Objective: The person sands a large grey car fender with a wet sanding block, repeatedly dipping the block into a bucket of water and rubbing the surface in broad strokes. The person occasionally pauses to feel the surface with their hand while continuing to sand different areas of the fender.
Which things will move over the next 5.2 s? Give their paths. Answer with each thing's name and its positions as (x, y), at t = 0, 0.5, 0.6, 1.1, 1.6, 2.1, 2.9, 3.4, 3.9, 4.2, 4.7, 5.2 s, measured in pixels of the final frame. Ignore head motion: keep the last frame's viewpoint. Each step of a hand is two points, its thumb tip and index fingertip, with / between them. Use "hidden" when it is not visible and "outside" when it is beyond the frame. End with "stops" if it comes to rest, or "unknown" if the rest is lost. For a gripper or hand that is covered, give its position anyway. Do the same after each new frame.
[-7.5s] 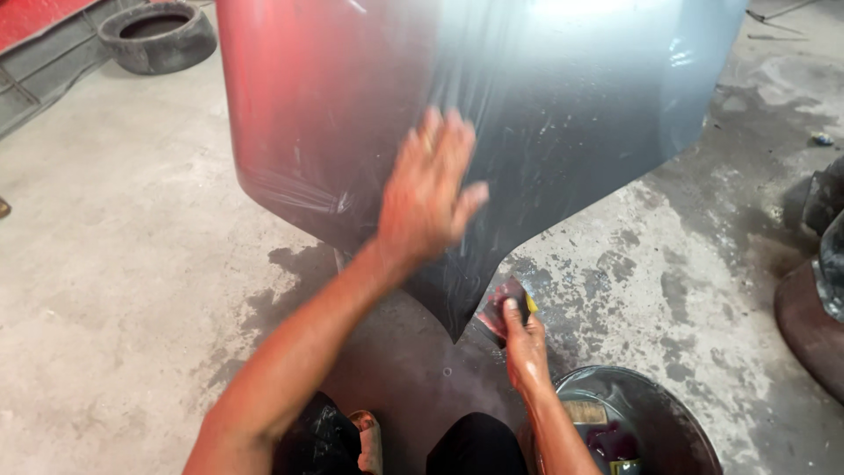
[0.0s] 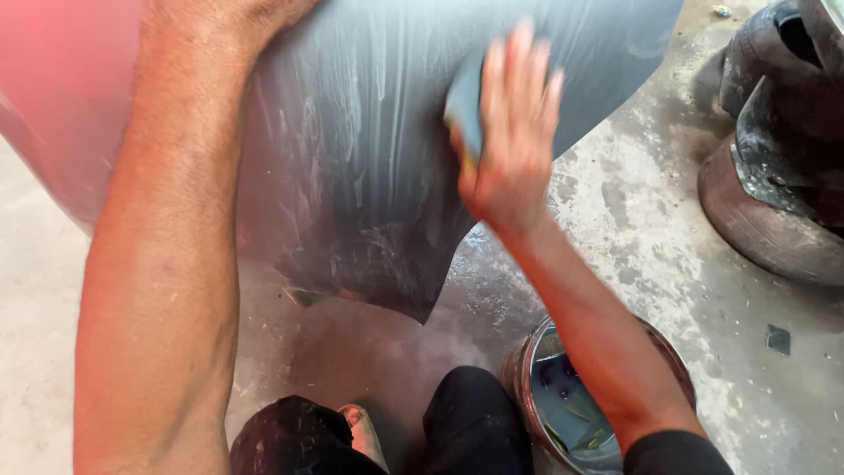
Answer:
yellow sanding block wrapped in grey sandpaper: (480, 106) (505, 76) outside (447, 192) (438, 175) (432, 171) (440, 200) (423, 210) (456, 156) (456, 201) (514, 119) (486, 162)
right hand: (444, 95)/(487, 27) (467, 67)/outside (509, 7)/outside (432, 186)/(436, 135) (433, 186)/(439, 128) (430, 178)/(443, 128) (400, 184)/(408, 154) (423, 187)/(428, 156) (437, 190)/(469, 145) (441, 196)/(479, 150) (471, 165)/(524, 120) (463, 190)/(514, 151)

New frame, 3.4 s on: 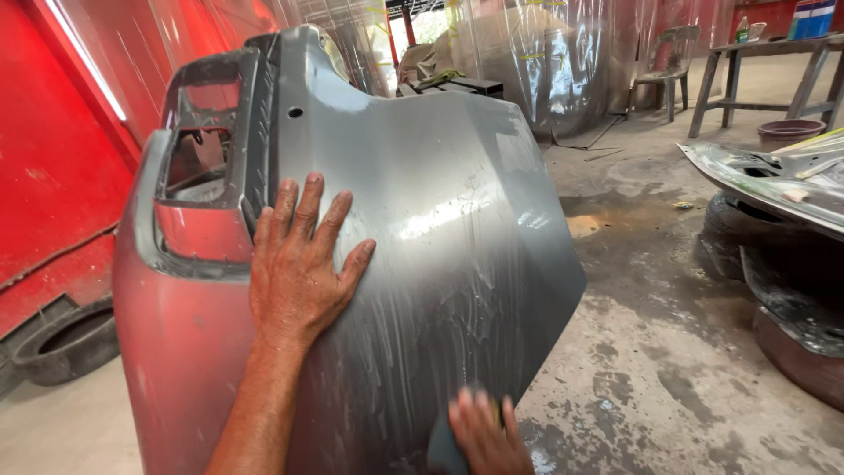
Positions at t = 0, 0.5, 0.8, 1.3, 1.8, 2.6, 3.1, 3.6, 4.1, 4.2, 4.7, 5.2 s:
yellow sanding block wrapped in grey sandpaper: (455, 439) (471, 381) (479, 423) (506, 343) (497, 381) (517, 315) (533, 281) (543, 302) (527, 288) (526, 325) (470, 464) outside
left hand: (369, 245)/(345, 195) (364, 249)/(339, 198) (363, 249)/(339, 197) (361, 251)/(337, 201) (333, 255)/(311, 219) (324, 259)/(302, 217) (324, 249)/(303, 204) (323, 263)/(304, 225) (326, 261)/(305, 223) (329, 259)/(307, 221) (350, 252)/(318, 210) (336, 261)/(313, 216)
right hand: (452, 416)/(448, 386) (464, 416)/(479, 371) (466, 421)/(484, 373) (485, 387)/(513, 342) (485, 412)/(516, 367) (506, 330)/(535, 287) (524, 310)/(551, 268) (521, 314)/(545, 268) (519, 319)/(550, 273) (499, 347)/(525, 298) (478, 466)/(450, 410) outside/(429, 469)

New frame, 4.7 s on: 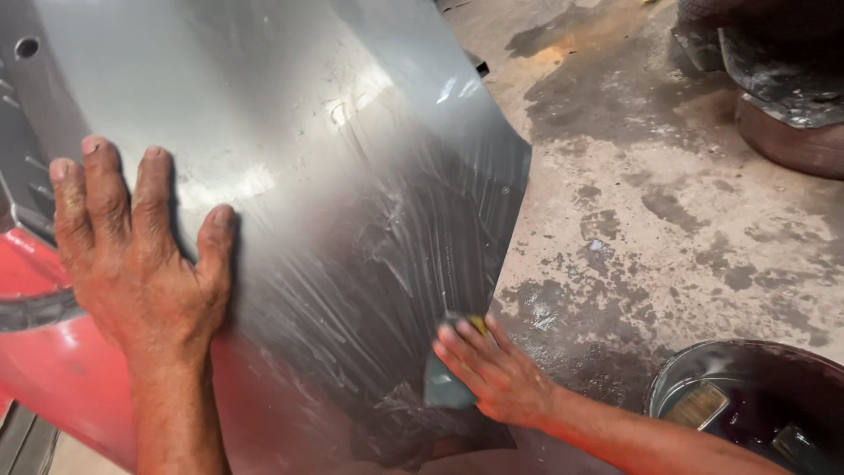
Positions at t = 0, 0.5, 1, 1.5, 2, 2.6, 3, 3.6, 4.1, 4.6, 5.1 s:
yellow sanding block wrapped in grey sandpaper: (456, 365) (462, 416) (432, 405) (368, 332) (415, 312) (460, 395) (453, 382) (406, 293) (453, 338) (399, 255) (371, 187)
left hand: (227, 207)/(158, 167) (222, 221)/(162, 175) (225, 217)/(163, 168) (235, 205)/(167, 151) (238, 204)/(172, 153) (205, 228)/(150, 173) (207, 230)/(147, 179) (222, 227)/(168, 171) (228, 219)/(166, 163) (239, 204)/(169, 159) (248, 197)/(181, 149)
right hand: (466, 362)/(421, 324) (460, 407)/(420, 380) (445, 409)/(402, 380) (386, 359)/(372, 319) (426, 344)/(417, 303) (444, 379)/(455, 326) (461, 387)/(439, 341) (429, 327)/(419, 281) (453, 343)/(431, 284) (389, 280)/(394, 211) (401, 243)/(387, 180)

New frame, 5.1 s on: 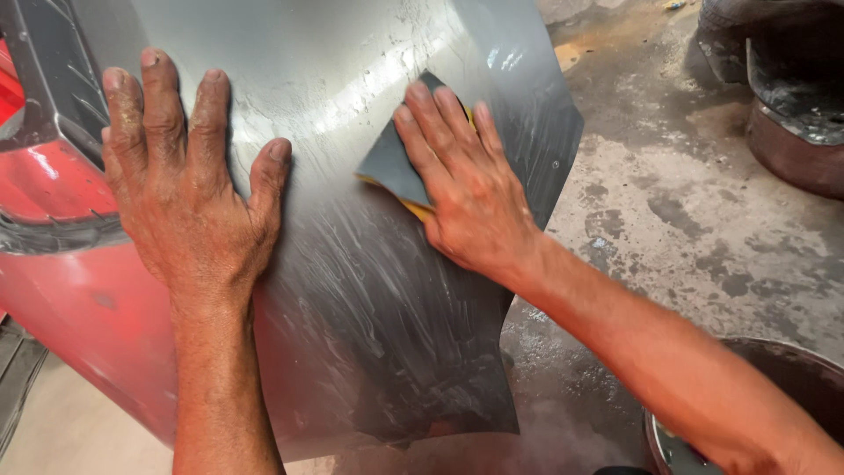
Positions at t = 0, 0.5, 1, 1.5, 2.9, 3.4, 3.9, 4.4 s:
yellow sanding block wrapped in grey sandpaper: (409, 152) (439, 200) (433, 141) (421, 63) (708, 444) (665, 349) (612, 233) (644, 189)
left hand: (287, 146)/(220, 86) (295, 142)/(227, 77) (296, 140)/(230, 74) (294, 141)/(228, 79) (510, 384)/(492, 330) (494, 461)/(487, 413) (533, 362)/(538, 299) (473, 308)/(436, 231)
right hand: (431, 214)/(428, 145) (422, 195)/(420, 120) (427, 161)/(414, 83) (437, 121)/(426, 46) (704, 407)/(705, 423) (686, 411)/(691, 434) (601, 213)/(616, 228) (662, 167)/(642, 166)

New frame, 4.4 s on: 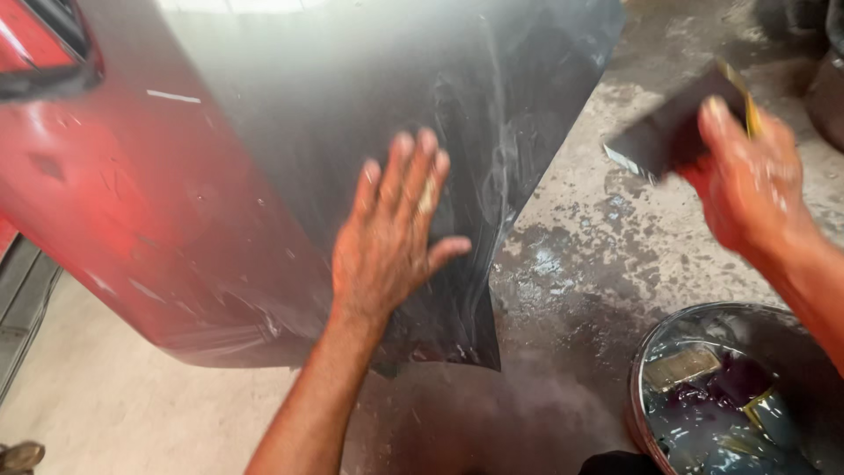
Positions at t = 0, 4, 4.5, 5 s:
yellow sanding block wrapped in grey sandpaper: (683, 125) (474, 343) (453, 258) (465, 277)
right hand: (711, 99)/(686, 98) (467, 340)/(441, 317) (465, 302)/(452, 247) (477, 303)/(446, 258)

